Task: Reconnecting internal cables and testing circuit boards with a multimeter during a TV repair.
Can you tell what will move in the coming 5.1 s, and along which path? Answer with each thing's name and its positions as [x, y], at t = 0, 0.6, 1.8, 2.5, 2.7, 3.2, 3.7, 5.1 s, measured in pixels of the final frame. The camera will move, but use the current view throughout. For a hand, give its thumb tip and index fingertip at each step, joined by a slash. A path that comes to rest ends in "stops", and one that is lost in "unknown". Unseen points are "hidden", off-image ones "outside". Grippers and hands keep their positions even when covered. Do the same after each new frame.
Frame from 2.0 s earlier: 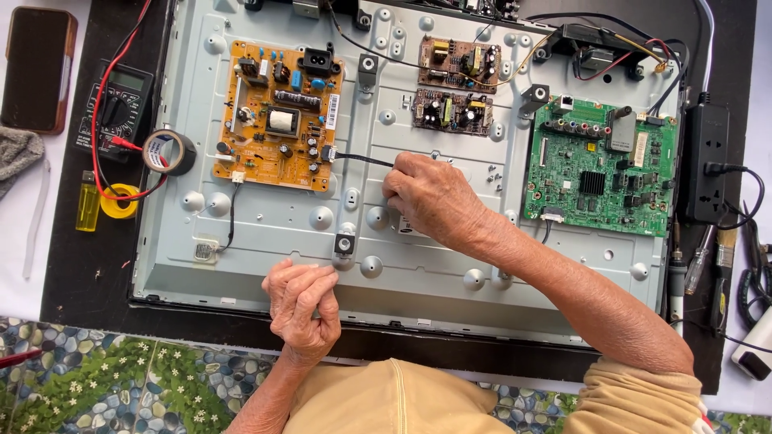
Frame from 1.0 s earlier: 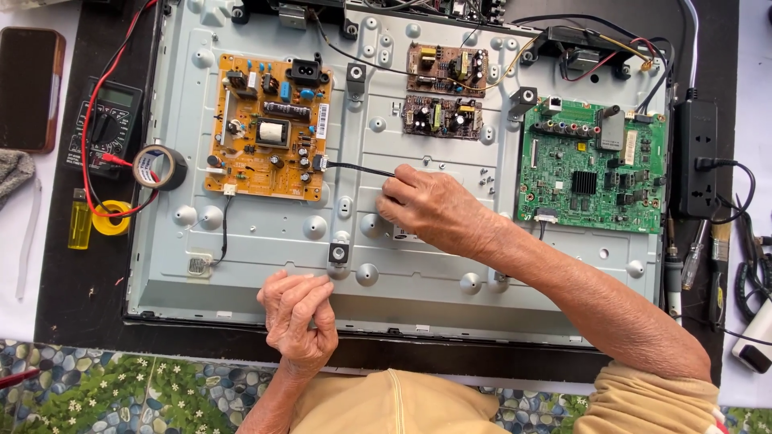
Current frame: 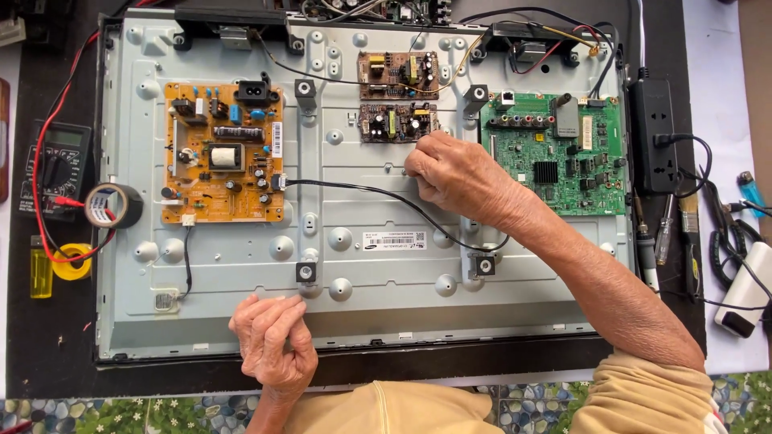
left hand: [297, 314]/[305, 310] [293, 316]/[301, 312] [162, 141]/[158, 152] [148, 127]/[145, 147] [97, 75]/[108, 83] [129, 60]/[135, 64] [134, 62]/[139, 72] [158, 102]/[149, 101]
right hand: [423, 172]/[417, 170] [451, 178]/[442, 176] [541, 242]/[547, 234] [545, 238]/[551, 231] [547, 239]/[552, 230] [542, 233]/[547, 224] [540, 232]/[544, 221] [546, 232]/[553, 226]

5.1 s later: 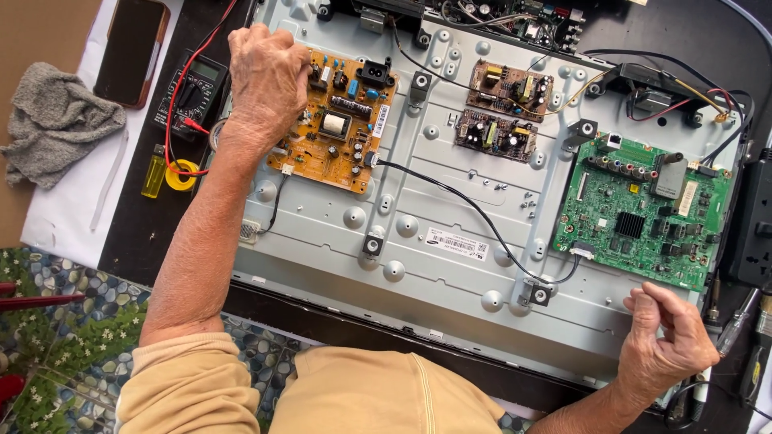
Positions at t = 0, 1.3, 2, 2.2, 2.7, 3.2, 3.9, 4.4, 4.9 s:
left hand: [309, 60]/[303, 58] [299, 65]/[294, 59] [416, 187]/[429, 160] [454, 244]/[465, 223] [491, 287]/[505, 277] [499, 295]/[512, 286] [521, 284]/[543, 254] [512, 296]/[533, 268] [492, 139]/[508, 116]
right hand: [644, 289]/[655, 285] [665, 300]/[675, 296] outside [708, 204]/[745, 178] [698, 152]/[707, 142] [695, 141]/[700, 147] [717, 162]/[746, 126] outside [761, 346]/[766, 346]

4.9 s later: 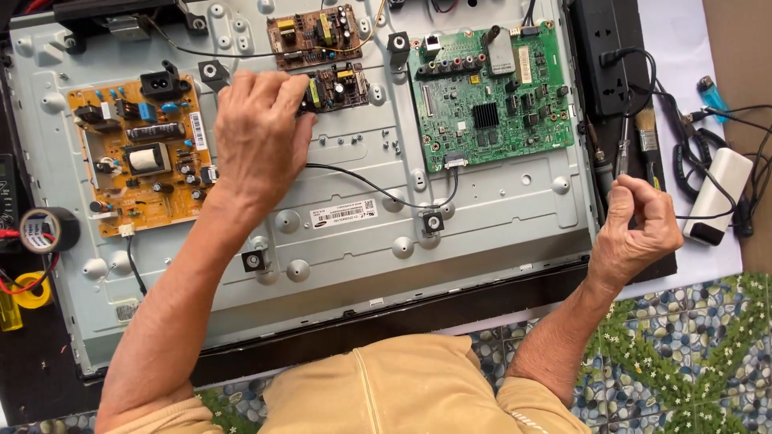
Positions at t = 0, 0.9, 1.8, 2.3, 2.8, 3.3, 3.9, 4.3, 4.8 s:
clear-handled tester screwdriver: [624, 147] [624, 147] [624, 147] [659, 152] [670, 144] [674, 146] [384, 129] [308, 88] [329, 85]
left hand: [310, 108]/[306, 80] [323, 100]/[319, 54] [346, 291]/[350, 267] [342, 295]/[345, 275] [337, 297]/[336, 277] [334, 294]/[333, 276] [301, 238]/[290, 214] [307, 174]/[293, 133] [317, 174]/[294, 136]
right hand: [620, 182]/[623, 179] [649, 199]/[651, 195] [625, 202]/[636, 196] [645, 172]/[653, 178] [669, 166]/[670, 169] [724, 179]/[726, 164] [431, 101]/[436, 95] [350, 86]/[342, 71] [348, 74]/[357, 66]

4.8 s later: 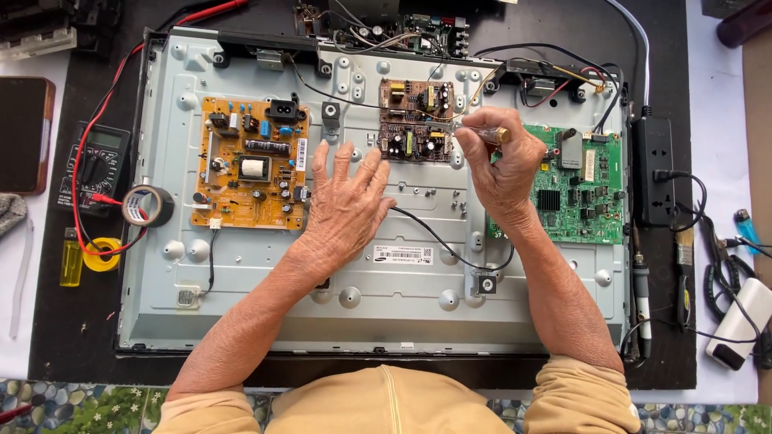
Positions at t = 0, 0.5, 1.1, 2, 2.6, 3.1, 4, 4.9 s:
clear-handled tester screwdriver: [464, 127] [468, 127] [466, 134] [462, 144] [477, 134] [464, 120] [466, 122] [445, 125]
right hand: [456, 123]/[463, 119] [458, 125]/[460, 121] [460, 130]/[462, 129] [453, 142]/[455, 139] [476, 130]/[475, 126] [470, 120]/[470, 115] [472, 117]/[473, 117] [470, 125]/[473, 121]

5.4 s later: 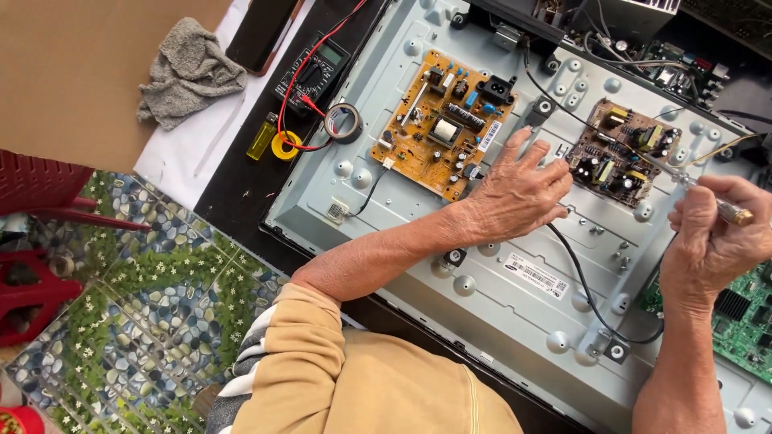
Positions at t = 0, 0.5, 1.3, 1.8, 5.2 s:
clear-handled tester screwdriver: [688, 182] [702, 186] [711, 193] [545, 255] [538, 275]
red and black test leads: [308, 58] [308, 58] [308, 58] [308, 58] [337, 148]
left hand: [567, 209]/[559, 181] [569, 207]/[565, 178] outside outside outside
right hand: [703, 186]/[710, 185] [706, 187]/[714, 188] [719, 201]/[730, 196] [543, 289]/[534, 276] [595, 385]/[590, 372]

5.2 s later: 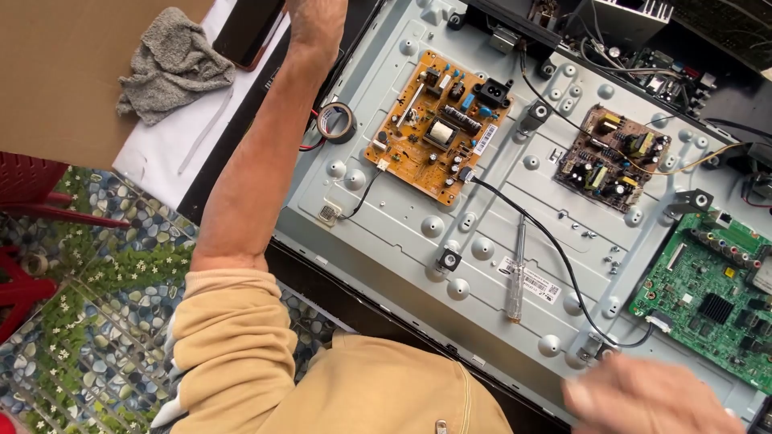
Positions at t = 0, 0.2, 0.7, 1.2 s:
red and black test leads: [311, 145] [266, 83] [428, 145] [488, 313]
left hand: outside outside [398, 178]/[407, 161] [470, 306]/[481, 308]
right hand: [567, 385]/[562, 373] [543, 292]/[524, 261] [545, 183]/[487, 101] [721, 257]/[689, 252]

